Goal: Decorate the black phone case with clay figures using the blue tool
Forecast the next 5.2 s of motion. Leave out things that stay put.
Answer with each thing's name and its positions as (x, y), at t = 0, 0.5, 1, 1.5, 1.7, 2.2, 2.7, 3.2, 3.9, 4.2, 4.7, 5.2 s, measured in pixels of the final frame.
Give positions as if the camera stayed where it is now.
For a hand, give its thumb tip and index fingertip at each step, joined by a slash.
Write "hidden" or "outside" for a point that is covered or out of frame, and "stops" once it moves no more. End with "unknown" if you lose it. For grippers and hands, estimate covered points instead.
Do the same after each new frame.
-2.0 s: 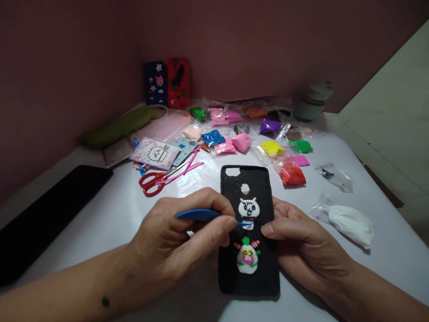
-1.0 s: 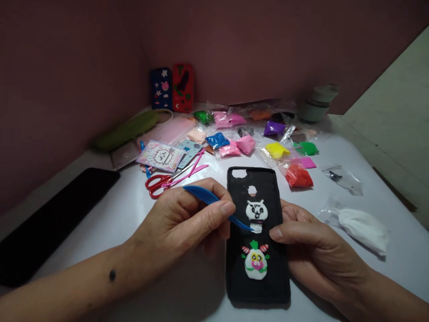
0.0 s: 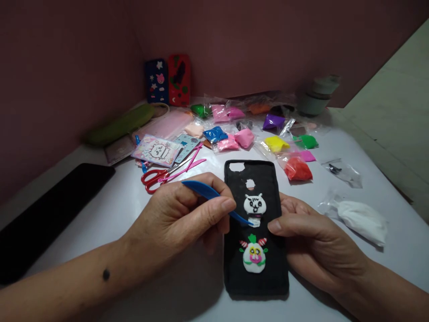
blue sculpting tool: (211, 195) (211, 195) (212, 196) (211, 196) (211, 195) (207, 191) (208, 194) (208, 192) (203, 198) (207, 201) (205, 201) (200, 203)
left hand: (237, 202)/(225, 242) (237, 199)/(228, 241) (236, 201)/(231, 238) (235, 206)/(230, 244) (235, 201)/(228, 240) (232, 195)/(226, 239) (229, 201)/(221, 247) (228, 197)/(223, 240) (226, 202)/(227, 248) (229, 207)/(230, 243) (226, 206)/(232, 232) (225, 204)/(232, 231)

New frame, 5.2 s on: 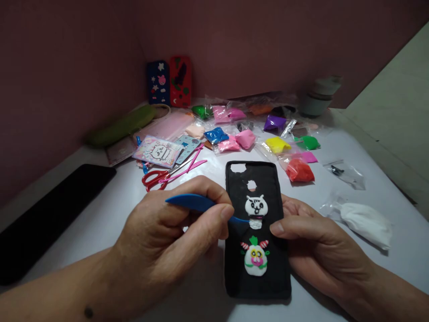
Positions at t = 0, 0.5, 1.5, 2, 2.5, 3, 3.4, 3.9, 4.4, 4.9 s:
blue sculpting tool: (202, 205) (205, 206) (205, 207) (205, 207) (208, 211) (205, 209) (206, 210) (207, 211) (205, 212) (210, 213)
left hand: (227, 207)/(233, 234) (230, 208)/(235, 238) (229, 211)/(234, 240) (229, 212)/(236, 238) (230, 214)/(236, 234) (231, 211)/(238, 235) (232, 213)/(238, 236) (230, 213)/(234, 234) (232, 212)/(235, 236) (231, 217)/(235, 238)

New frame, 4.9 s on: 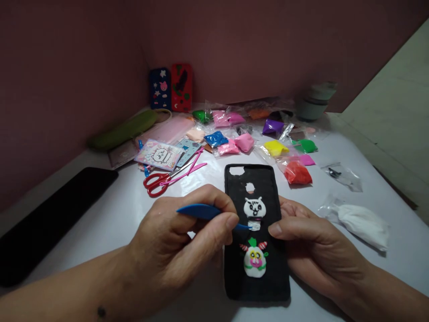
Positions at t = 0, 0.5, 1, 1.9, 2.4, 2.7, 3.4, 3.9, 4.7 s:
blue sculpting tool: (210, 213) (210, 214) (213, 215) (212, 216) (216, 217) (215, 217) (210, 210) (212, 216) (211, 225)
left hand: (229, 217)/(234, 237) (231, 216)/(235, 237) (233, 220)/(240, 234) (236, 220)/(241, 233) (236, 221)/(242, 235) (237, 221)/(241, 234) (231, 214)/(238, 235) (231, 222)/(240, 228) (235, 226)/(246, 236)
right hand: (269, 235)/(246, 200) (272, 237)/(249, 201) (272, 236)/(253, 201) (272, 236)/(252, 201) (271, 237)/(253, 202) (270, 235)/(250, 202) (271, 237)/(245, 201) (271, 235)/(247, 202) (272, 236)/(254, 207)

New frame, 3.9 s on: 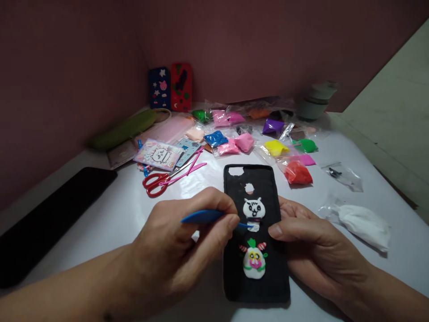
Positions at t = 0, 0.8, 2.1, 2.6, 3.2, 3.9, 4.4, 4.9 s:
blue sculpting tool: (211, 217) (210, 226) (212, 229) (211, 231) (207, 233) (208, 233) (205, 233) (209, 230)
left hand: (231, 223)/(240, 229) (235, 227)/(246, 237) (237, 228)/(247, 238) (238, 231)/(248, 238) (236, 233)/(246, 238) (232, 234)/(242, 240) stops
right hand: (271, 236)/(246, 203) (272, 238)/(254, 207) (272, 238)/(255, 204) (272, 237)/(253, 203) stops

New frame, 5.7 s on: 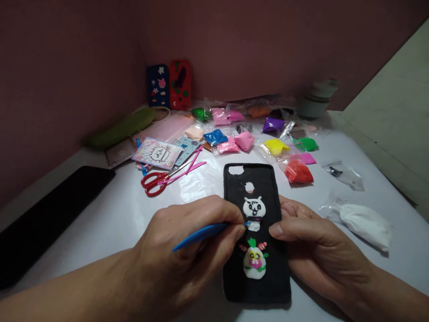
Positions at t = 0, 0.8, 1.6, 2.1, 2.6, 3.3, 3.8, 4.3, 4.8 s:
blue sculpting tool: (208, 232) (206, 234) (213, 239) (211, 238) (214, 244) (215, 245) (214, 245) stops
left hand: (236, 229)/(246, 234) (232, 233)/(240, 239) (237, 235)/(251, 245) (236, 233)/(248, 240) (237, 236)/(249, 248) stops
right hand: (274, 238)/(250, 205) (273, 237)/(251, 203) (275, 237)/(257, 203) (275, 238)/(259, 206) (275, 239)/(258, 205) (276, 241)/(259, 206) (274, 237)/(259, 204) (274, 237)/(258, 206) (274, 238)/(257, 201)

